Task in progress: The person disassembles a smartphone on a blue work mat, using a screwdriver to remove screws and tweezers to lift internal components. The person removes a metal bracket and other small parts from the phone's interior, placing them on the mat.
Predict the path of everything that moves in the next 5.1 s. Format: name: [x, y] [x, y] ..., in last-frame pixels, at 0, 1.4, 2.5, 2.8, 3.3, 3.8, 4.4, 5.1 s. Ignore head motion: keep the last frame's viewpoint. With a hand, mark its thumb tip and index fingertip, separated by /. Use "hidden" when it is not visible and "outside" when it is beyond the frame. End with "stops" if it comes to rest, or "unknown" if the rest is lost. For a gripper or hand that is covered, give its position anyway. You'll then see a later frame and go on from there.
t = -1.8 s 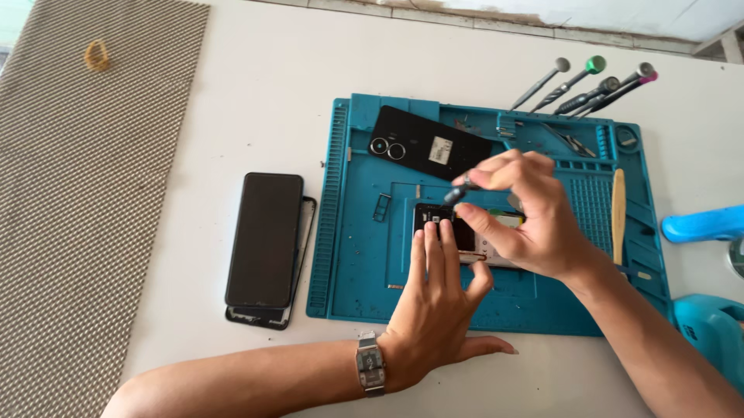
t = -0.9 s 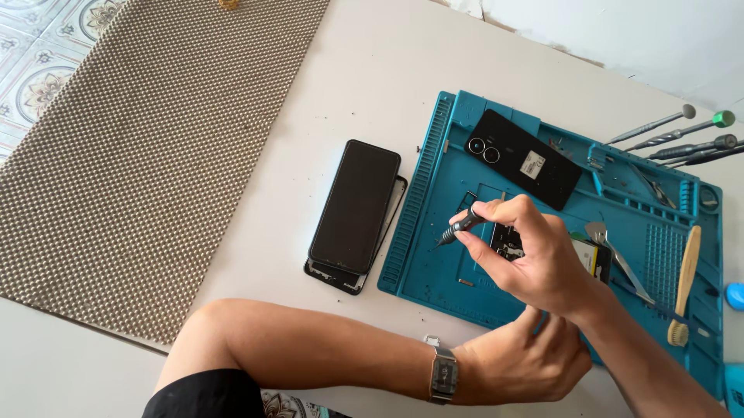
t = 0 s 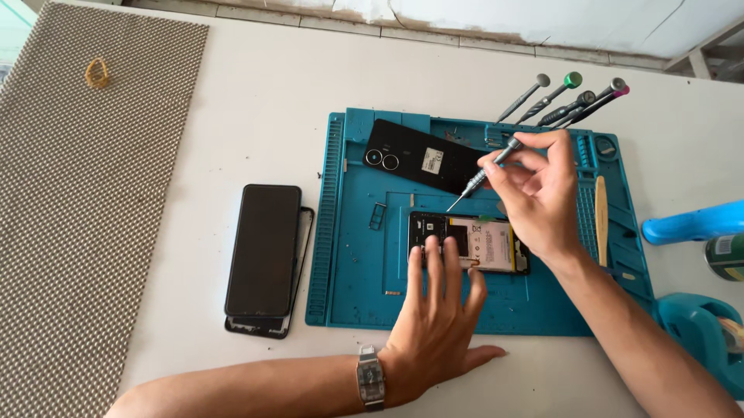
grey precision screwdriver: [486, 172] [481, 179] [463, 200] [461, 198] [458, 199] [484, 192] [356, 268] [476, 216]
left hand: [505, 354]/[468, 268] [508, 357]/[470, 272] [505, 354]/[470, 270] [493, 348]/[501, 313] outside/[489, 391] outside/[486, 391] outside/[511, 387] outside/[506, 386]
right hand: [491, 167]/[520, 143] [484, 178]/[512, 153] [460, 222]/[471, 196] [466, 222]/[486, 204] [460, 228]/[482, 209] [482, 208]/[515, 176] [361, 286]/[377, 264] [490, 213]/[516, 184]

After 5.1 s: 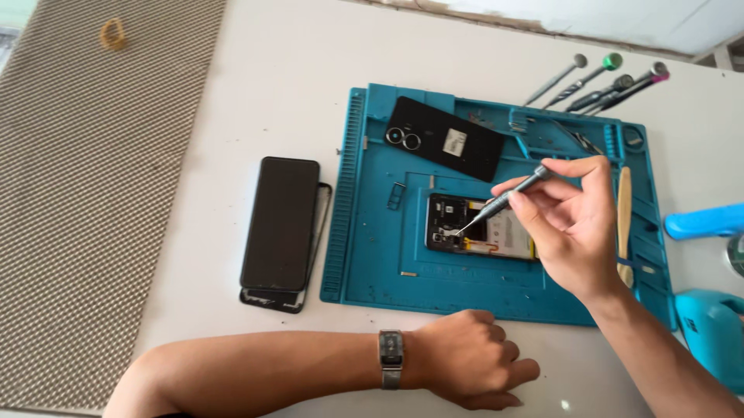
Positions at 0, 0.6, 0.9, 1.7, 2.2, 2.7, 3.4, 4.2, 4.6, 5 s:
grey precision screwdriver: [503, 200] [513, 210] [513, 210] [511, 214] [505, 230] [493, 238] [497, 231] [387, 235] [421, 218] [574, 224]
left hand: [511, 407]/[520, 371] [517, 408]/[517, 374] [517, 409]/[516, 375] [518, 409]/[518, 372] [517, 408]/[517, 372] [516, 408]/[517, 372] [515, 407]/[513, 372] [521, 404]/[526, 366] [520, 402]/[525, 368] [526, 286]/[517, 251]
right hand: [517, 197]/[548, 169] [527, 208]/[552, 183] [525, 209]/[550, 184] [522, 217]/[550, 191] [504, 242]/[527, 226] [489, 257]/[512, 241] [502, 264]/[513, 233] [391, 248]/[416, 231] [430, 225]/[455, 206] [584, 224]/[627, 201]

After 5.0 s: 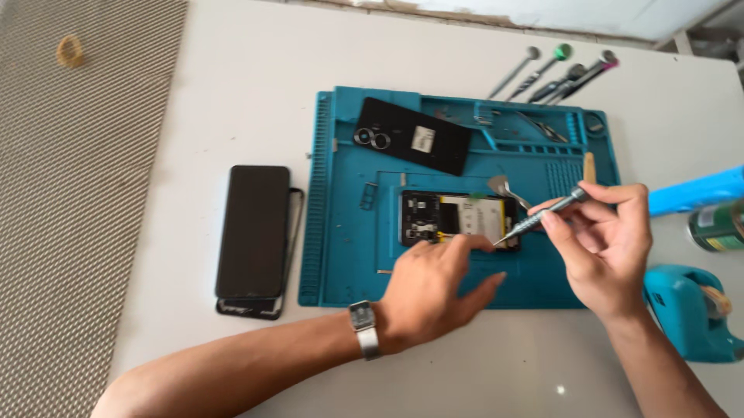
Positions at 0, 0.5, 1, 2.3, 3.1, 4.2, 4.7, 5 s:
grey precision screwdriver: [539, 216] [548, 221] [552, 222] [545, 224] [545, 225] [548, 223] [560, 218] [482, 211]
left hand: [496, 282]/[485, 248] [492, 268]/[485, 259] [488, 273]/[484, 256] [491, 275]/[485, 262] [487, 274]/[478, 267] [485, 273]/[479, 268] [498, 290]/[480, 273] [500, 381]/[481, 360]
right hand: [549, 215]/[586, 190] [557, 225]/[591, 195] [560, 225]/[595, 196] [558, 231]/[589, 197] [559, 233]/[591, 199] [557, 231]/[590, 199] [576, 221]/[618, 187] [484, 222]/[509, 189]

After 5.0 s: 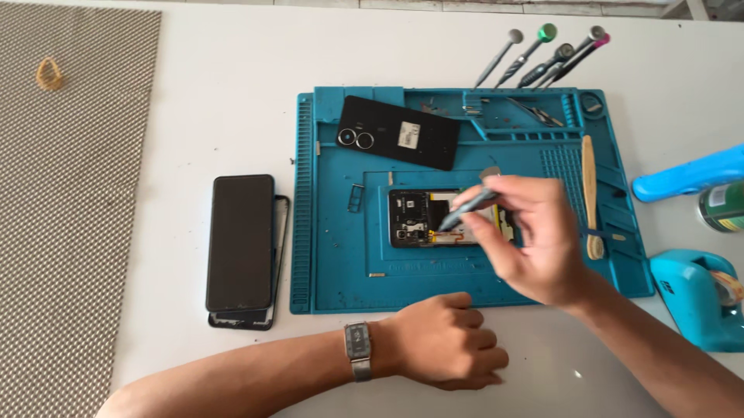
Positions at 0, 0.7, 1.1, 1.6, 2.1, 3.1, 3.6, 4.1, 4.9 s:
grey precision screwdriver: [467, 208] [414, 216] [411, 217] [407, 221] [405, 227] [526, 221] [566, 203] [569, 206] [555, 185]
left hand: [496, 380]/[477, 358] [505, 372]/[475, 354] [500, 383]/[464, 365] [498, 381]/[465, 363] [498, 381]/[466, 362] [457, 276]/[452, 270] [445, 269]/[433, 229] [440, 271]/[432, 260] [412, 239]/[389, 164]
right hand: [471, 220]/[494, 185] [442, 226]/[458, 198] [436, 229]/[450, 201] [430, 233]/[446, 208] [429, 238]/[449, 221] [508, 229]/[542, 193] [549, 193]/[577, 164] [539, 197]/[565, 168] [539, 178]/[528, 163]

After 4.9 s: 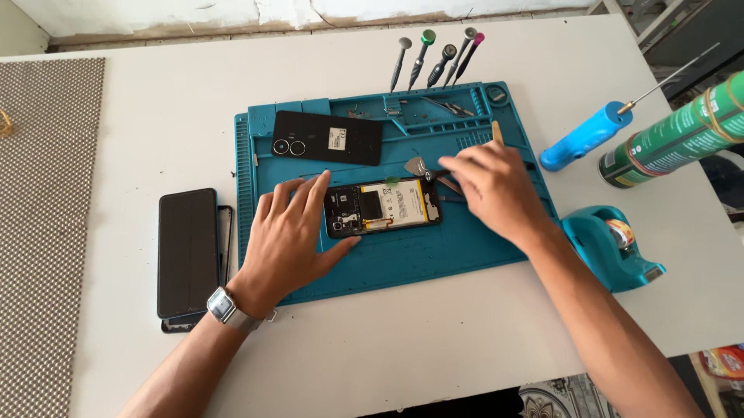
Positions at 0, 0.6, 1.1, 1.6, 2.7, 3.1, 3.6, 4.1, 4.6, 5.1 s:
wooden toothbrush: [498, 136] [509, 152] [489, 146] [488, 156] stops
blue-handled pry tool: [456, 199] [456, 199] [456, 199] [465, 198] [208, 213] [231, 222] [255, 224] [256, 202] [239, 213] [288, 201]
left hand: [353, 243]/[321, 175] [358, 246]/[330, 181] [358, 251]/[331, 185] [356, 255]/[334, 189] [353, 268]/[336, 192] [354, 269]/[337, 194] stops
right hand: [459, 172]/[447, 161] [505, 153]/[514, 154] [491, 165]/[496, 150] [494, 215]/[496, 202] [384, 221]/[380, 217] [381, 220]/[379, 220] [378, 224]/[368, 222] [382, 194]/[378, 208] [369, 209]/[367, 215] [372, 197]/[374, 210]

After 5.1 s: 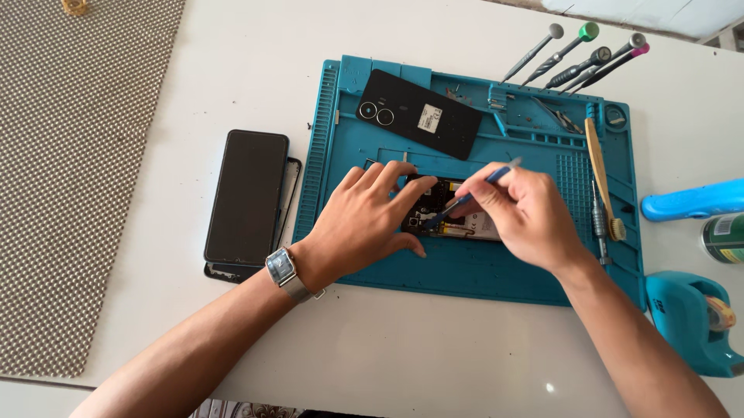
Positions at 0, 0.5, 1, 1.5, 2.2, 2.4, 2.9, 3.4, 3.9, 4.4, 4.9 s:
opened smartphone with exposed battery: [463, 209] [463, 209] [463, 209] [463, 209] [463, 209] [463, 209] [463, 209] [463, 209] [463, 209] [475, 188] [422, 194]
blue-handled pry tool: [472, 193] [472, 190] [475, 189] [475, 189] [525, 174] [536, 171] outside [729, 140] [698, 155] [668, 168] [668, 168]
left hand: [423, 257]/[432, 179] [425, 258]/[432, 179] [423, 258]/[431, 180] [424, 258]/[431, 181] [427, 256]/[427, 196] [426, 251]/[422, 212] [425, 244]/[415, 227] [425, 235]/[416, 222] [434, 232]/[414, 209] [434, 212]/[410, 151] [418, 190]/[444, 172]
right hand: [469, 188]/[462, 201] [479, 174]/[465, 190] [473, 177]/[460, 193] [476, 174]/[464, 193] [529, 159]/[504, 181] [539, 156]/[514, 177] outside/[738, 141] [588, 166]/[614, 197] [490, 233]/[505, 160] [466, 223]/[492, 170] [523, 206]/[561, 210]

